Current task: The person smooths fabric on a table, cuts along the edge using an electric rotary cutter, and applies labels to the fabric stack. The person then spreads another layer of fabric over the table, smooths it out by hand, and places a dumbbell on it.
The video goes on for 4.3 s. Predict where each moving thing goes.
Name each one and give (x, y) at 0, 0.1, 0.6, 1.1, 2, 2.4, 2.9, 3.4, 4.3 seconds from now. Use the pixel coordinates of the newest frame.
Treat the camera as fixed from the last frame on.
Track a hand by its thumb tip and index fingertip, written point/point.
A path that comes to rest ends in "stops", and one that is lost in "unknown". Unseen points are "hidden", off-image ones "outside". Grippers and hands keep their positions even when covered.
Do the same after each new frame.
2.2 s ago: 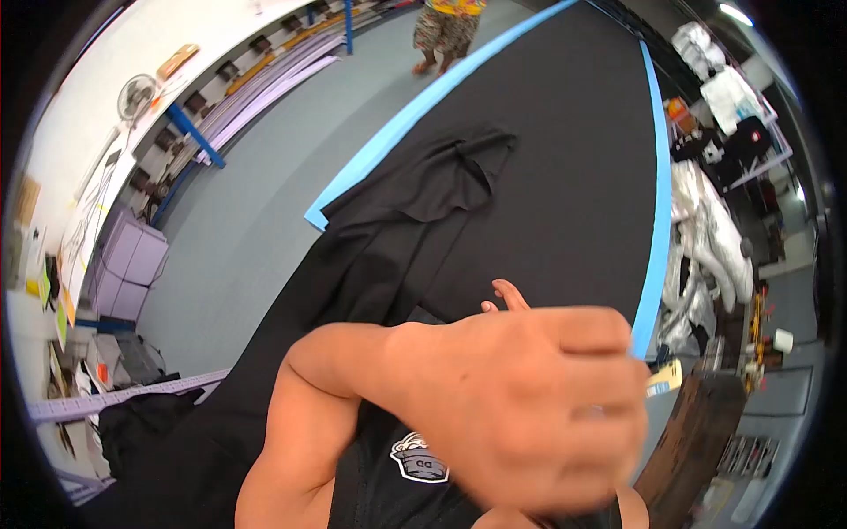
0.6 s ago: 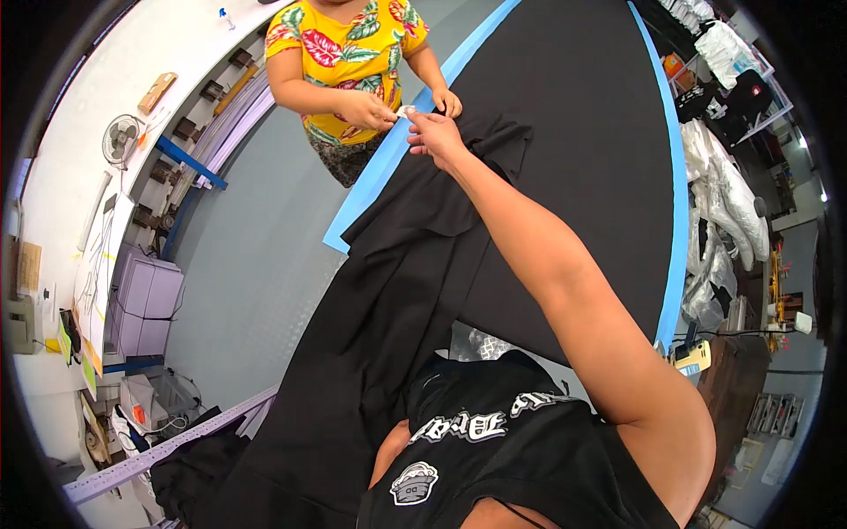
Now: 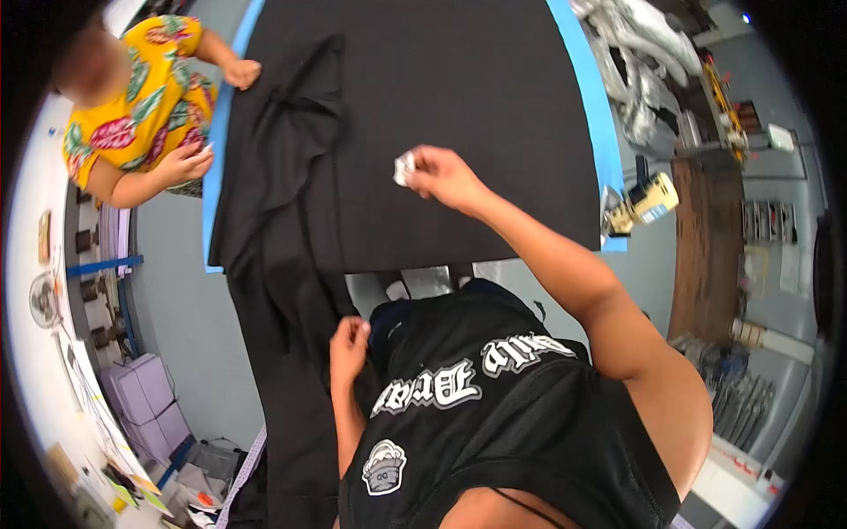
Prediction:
white label with writing: (402, 168) (466, 218) (512, 217) (500, 215) stops
small white label: hidden hidden (282, 144) (282, 144) (469, 236) (546, 281) (530, 262) (522, 261) (516, 251)
left hand: (366, 325)/(365, 326) (390, 295)/(387, 297) (500, 233)/(492, 231) (328, 242)/(313, 237) (444, 249)/(448, 241) (524, 287)/(530, 276) (506, 258)/(507, 252) (502, 256)/(512, 248) (502, 258)/(514, 250)
right hand: (403, 176)/(402, 171) (468, 225)/(462, 217) (516, 214)/(518, 201) (501, 206)/(511, 199) (521, 196)/(521, 214) (537, 282)/(535, 284) (534, 276)/(517, 270) (524, 279)/(510, 271) (520, 274)/(504, 270)

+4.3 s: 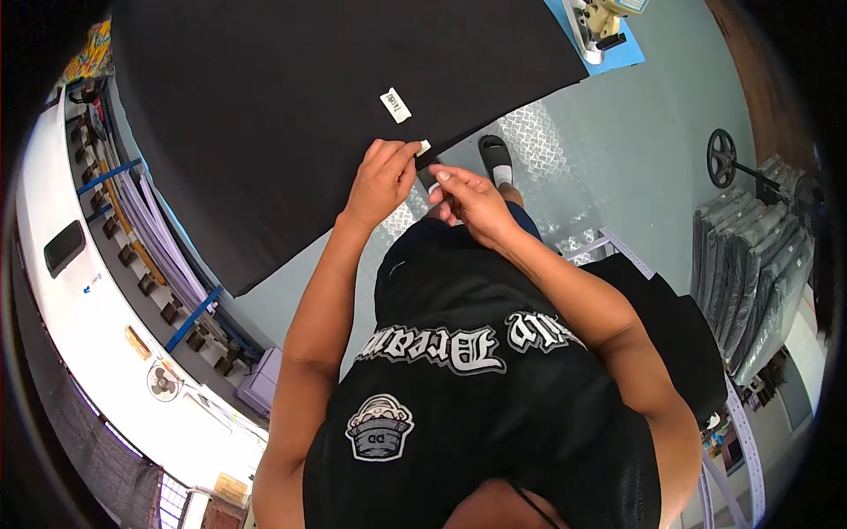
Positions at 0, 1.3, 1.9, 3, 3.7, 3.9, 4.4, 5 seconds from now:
small white label: (422, 147) (423, 148) hidden (687, 203) hidden hidden hidden hidden
long black fabric sheet: hidden hidden hidden hidden (532, 452) (416, 267) (258, 140) (214, 152)
left hand: (411, 163)/(419, 148) (422, 164)/(420, 153) (452, 185)/(426, 134) unknown
right hand: (442, 174)/(427, 174) (442, 161)/(429, 146) (609, 160)/(609, 139) (689, 40)/(682, 29) (659, 179)/(646, 167) (656, 184)/(638, 166) outside (387, 31)/(405, 34)

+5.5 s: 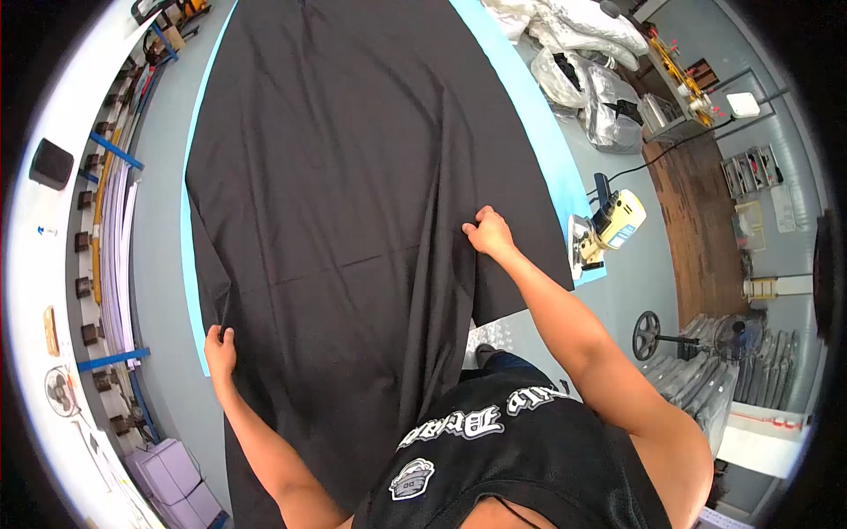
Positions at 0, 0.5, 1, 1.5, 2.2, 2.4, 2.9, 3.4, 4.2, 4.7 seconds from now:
long black fabric sheet: (351, 225) (329, 182) (324, 173) (341, 199) (639, 366) (596, 332) (414, 306) (433, 233) (209, 117) (209, 117)
left hand: (229, 325)/(222, 329) (213, 311)/(214, 324) (136, 322)/(157, 305) (31, 332)/(45, 302) unknown
right hand: (466, 225)/(481, 217) (467, 215)/(472, 215) (531, 156)/(502, 161) (635, 111)/(602, 103) (748, 252)/(731, 238) (717, 259)/(697, 245) (605, 268)/(596, 277) (576, 297)/(576, 305) (654, 235)/(655, 238) (659, 235)/(662, 239)

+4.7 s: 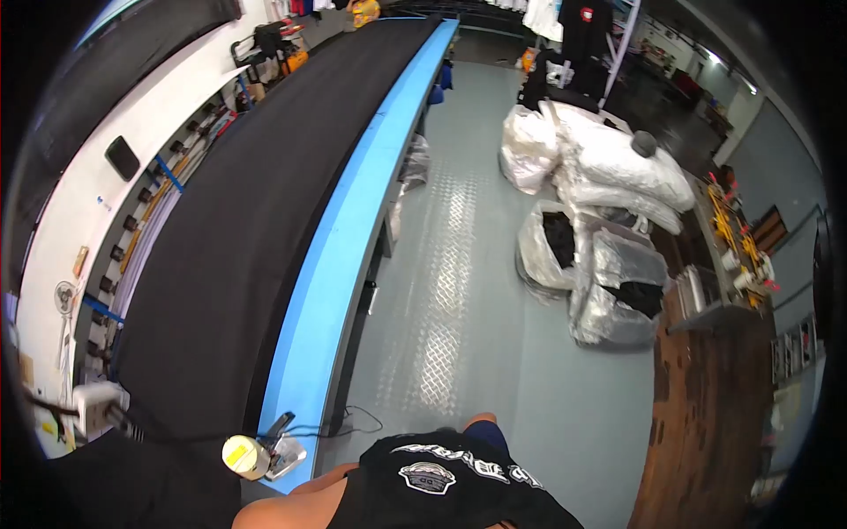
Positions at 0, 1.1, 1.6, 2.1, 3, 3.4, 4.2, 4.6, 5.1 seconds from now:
long black fabric sheet: (232, 231) (232, 231) (232, 231) (232, 231) (232, 231) (411, 16) (416, 24) (419, 16) (420, 7)
left hand: (393, 432)/(387, 417) (432, 143)/(426, 149) (455, 74)/(451, 77) (456, 36)/(454, 38) (435, 22)/(437, 24) (428, 19)/(430, 20) (430, 20)/(429, 22) (427, 18)/(426, 18) (415, 6)/(415, 7)
right hand: (527, 500)/(527, 507) (523, 177)/(527, 183) (506, 100)/(508, 104) (502, 85)/(506, 89) (453, 14)/(451, 13) (437, 17)/(435, 18) (451, 20)/(449, 21) (444, 22)/(445, 21) (428, 4)/(428, 5)

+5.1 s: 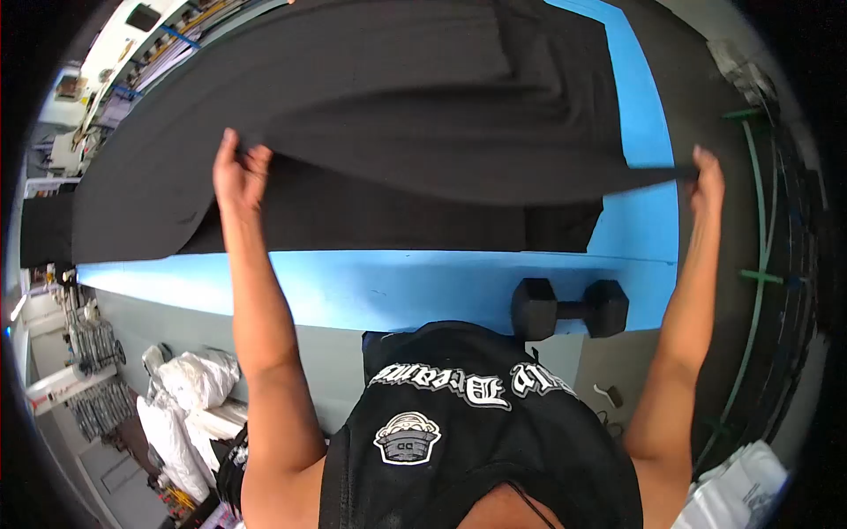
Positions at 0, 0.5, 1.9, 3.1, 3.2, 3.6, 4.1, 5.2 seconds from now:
long black fabric sheet: (371, 112) (267, 150) (336, 184) (358, 180) (354, 184) (352, 185) hidden (332, 177)
left hand: (228, 131)/(238, 129) (146, 218)/(156, 208) (226, 226)/(229, 241) (228, 233)/(230, 248) stops
right hand: (695, 146)/(694, 149) (652, 125)/(662, 130) (523, 218)/(525, 222) (519, 227)/(525, 231) (519, 232)/(525, 236) (517, 235)/(525, 238) unknown

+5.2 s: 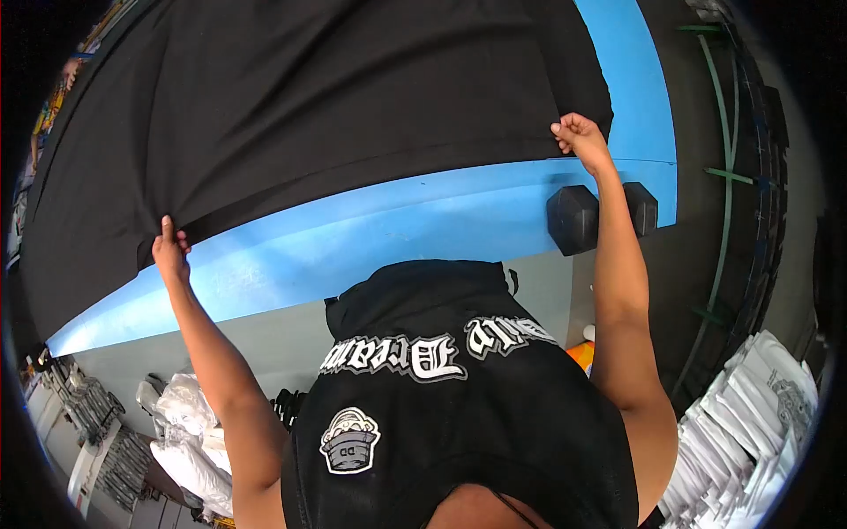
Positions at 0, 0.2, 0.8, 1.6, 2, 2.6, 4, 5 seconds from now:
long black fabric sheet: (311, 99) (330, 100) (334, 105) (258, 141) (240, 159) (222, 160) (275, 83) (253, 63)
left hand: (166, 216)/(175, 231) (171, 222)/(179, 239) (175, 225)/(181, 245) (171, 230)/(179, 250) (183, 226)/(187, 253) (187, 230)/(190, 256) (245, 175)/(232, 150) (245, 176)/(232, 151)
right hand: (551, 126)/(559, 132) (552, 137)/(562, 144) (552, 144)/(563, 150) (482, 122)/(499, 88) (481, 119)/(496, 86) (482, 119)/(497, 86) (464, 120)/(491, 87) unknown

